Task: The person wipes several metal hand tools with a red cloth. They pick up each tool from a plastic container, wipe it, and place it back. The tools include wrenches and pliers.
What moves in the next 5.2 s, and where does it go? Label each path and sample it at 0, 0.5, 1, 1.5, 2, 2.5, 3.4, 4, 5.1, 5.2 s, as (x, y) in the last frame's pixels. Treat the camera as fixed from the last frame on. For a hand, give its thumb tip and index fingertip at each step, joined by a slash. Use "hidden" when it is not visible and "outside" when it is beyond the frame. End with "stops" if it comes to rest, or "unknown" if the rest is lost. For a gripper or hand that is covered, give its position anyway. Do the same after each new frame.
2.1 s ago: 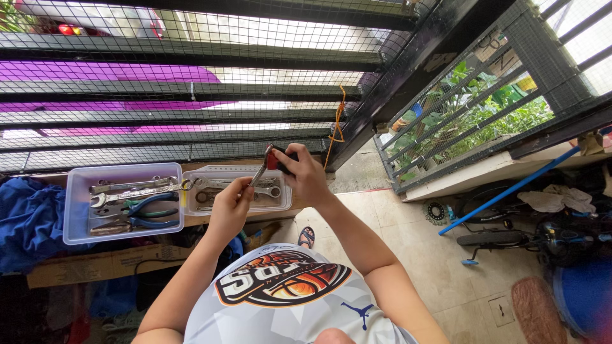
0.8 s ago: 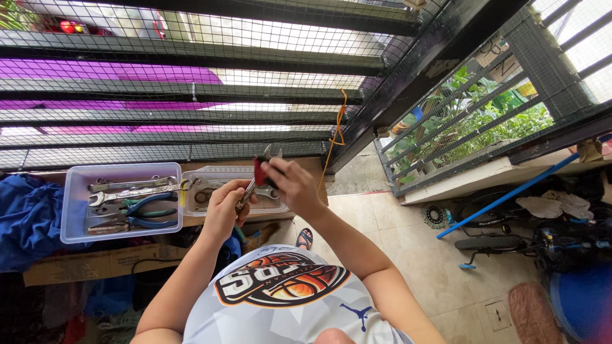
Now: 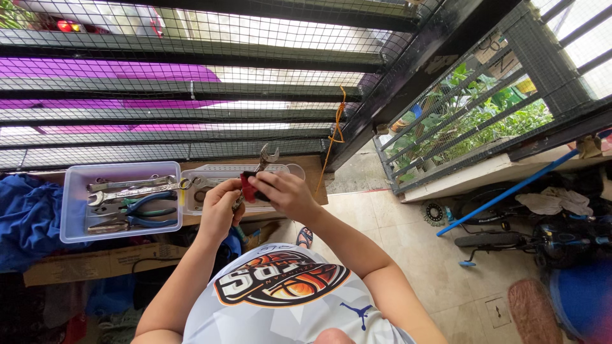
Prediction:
red and black cloth: (253, 187) (264, 167) (274, 164) (279, 165) (277, 165) (294, 157) (278, 168) (281, 167) (264, 180) (256, 190)
right hand: (264, 191)/(254, 175) (271, 179)/(260, 159) (272, 176)/(272, 155) (273, 175)/(269, 159) (275, 178)/(271, 156) (288, 164)/(282, 145) (273, 175)/(272, 160) (278, 179)/(274, 154) (268, 192)/(256, 169) (264, 197)/(251, 175)

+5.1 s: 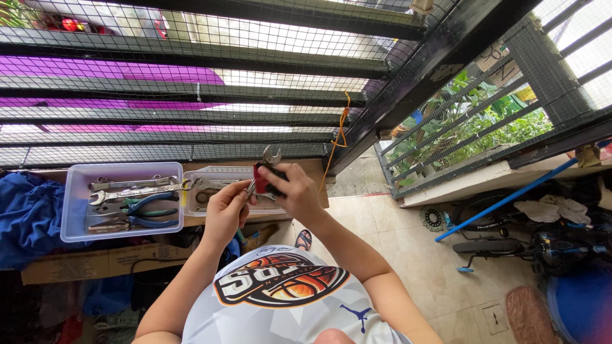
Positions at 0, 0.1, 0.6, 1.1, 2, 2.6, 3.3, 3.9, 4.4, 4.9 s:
red and black cloth: (267, 181) (258, 191) (268, 176) (261, 189) (264, 189) (266, 186) (268, 186) (269, 185) (261, 196) (261, 195)
left hand: (243, 193)/(251, 184) (243, 192)/(251, 184) (244, 194)/(251, 183) (245, 193)/(252, 183) (244, 195)/(249, 186) (240, 194)/(250, 187) (245, 194)/(253, 189) (233, 187)/(252, 189) (234, 184)/(251, 188) (231, 182)/(252, 187)
right hand: (270, 193)/(259, 170) (266, 198)/(253, 176) (267, 194)/(260, 169) (268, 197)/(255, 175) (270, 200)/(257, 177) (270, 198)/(256, 181) (271, 199)/(262, 174) (274, 202)/(262, 177) (270, 200)/(256, 181) (270, 208)/(253, 187)

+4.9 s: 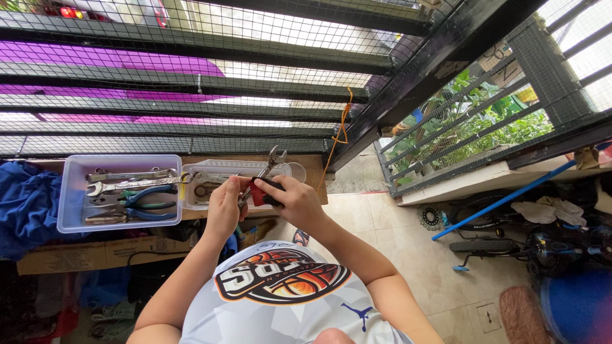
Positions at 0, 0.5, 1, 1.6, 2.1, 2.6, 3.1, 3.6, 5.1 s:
red and black cloth: (263, 192) (253, 206) (256, 208) (276, 180) (268, 188) (281, 176) (272, 180) (278, 175) (265, 190)
left hand: (233, 177)/(254, 184) (230, 175)/(255, 181) (219, 173)/(246, 173) (238, 179)/(245, 176) (241, 180)/(246, 177) (261, 201)/(262, 187) (252, 187)/(261, 181) (241, 184)/(256, 181) (231, 178)/(252, 180)
right hand: (272, 205)/(255, 183) (265, 212)/(247, 194) (266, 213)/(247, 197) (278, 194)/(269, 167) (275, 200)/(266, 173) (279, 186)/(276, 164) (275, 191)/(270, 165) (275, 192)/(270, 164) (267, 203)/(258, 176)

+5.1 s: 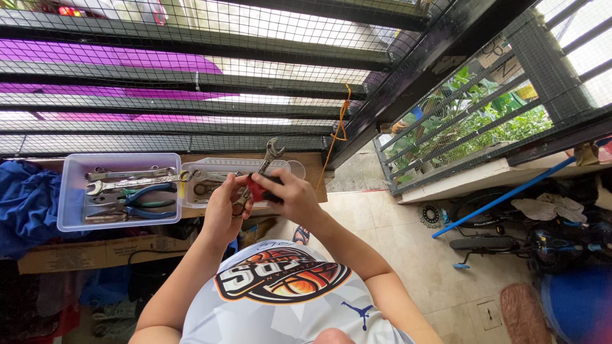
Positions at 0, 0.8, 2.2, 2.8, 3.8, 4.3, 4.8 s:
silver combination wrench: (257, 175) (253, 174) (259, 177) (261, 179) (268, 174) stops
red and black cloth: (263, 188) (254, 201) (275, 169) (278, 169) (285, 166) (292, 158) (293, 160)
left hand: (229, 176)/(251, 178) (224, 176)/(248, 175) (245, 188)/(257, 177) (249, 190)/(259, 178) (257, 194)/(260, 178) stops
right hand: (266, 201)/(256, 174) (261, 211)/(242, 194) (274, 187)/(268, 157) (277, 183)/(269, 157) (287, 176)/(281, 150) (286, 172)/(286, 145) (287, 169)/(283, 165)

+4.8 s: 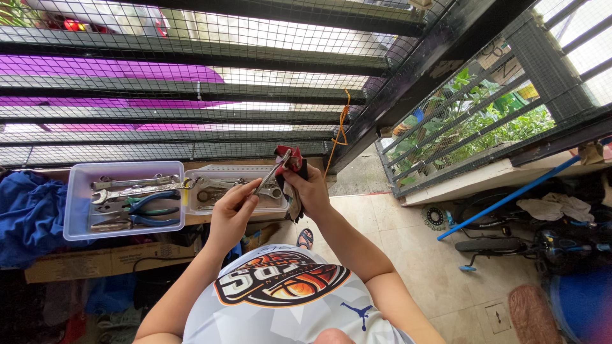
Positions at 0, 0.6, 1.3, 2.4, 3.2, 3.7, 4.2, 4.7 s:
silver combination wrench: (269, 175) (256, 179) (260, 183) (263, 188) (252, 181) stops
red and black cloth: (292, 163) (307, 151) (302, 153) (271, 169) (266, 179) (259, 183) (252, 194) (262, 179)
left hand: (257, 199)/(260, 182) (240, 195)/(253, 183) (246, 197)/(259, 185) (258, 196)/(266, 184) (233, 188)/(252, 179) (229, 187)/(249, 179) (225, 187)/(247, 183) (223, 186)/(247, 185)
right hand: (286, 173)/(282, 169) (303, 166)/(299, 139) (298, 166)/(298, 142) (272, 182)/(270, 159) (264, 191)/(257, 170) (263, 197)/(252, 176) (261, 201)/(245, 184) (260, 199)/(253, 176)

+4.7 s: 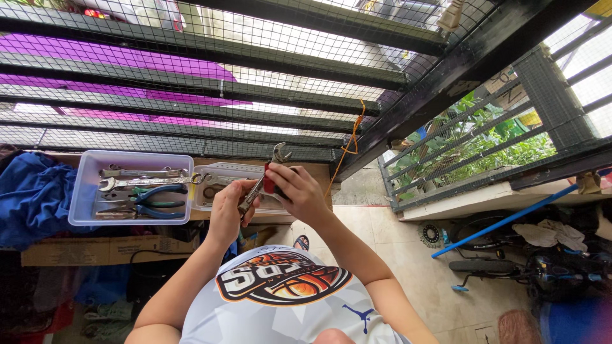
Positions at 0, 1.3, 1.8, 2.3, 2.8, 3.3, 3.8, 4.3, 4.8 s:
red and black cloth: (274, 180) (261, 207) (257, 210) (265, 196) (270, 190) (267, 193) (275, 178) (269, 185) (271, 184)
right hand: (269, 199)/(266, 176) (270, 214)/(252, 198) (269, 215)/(248, 201) (269, 206)/(252, 191) (272, 203)/(258, 185) (271, 203)/(258, 183) (275, 195)/(268, 172) stops

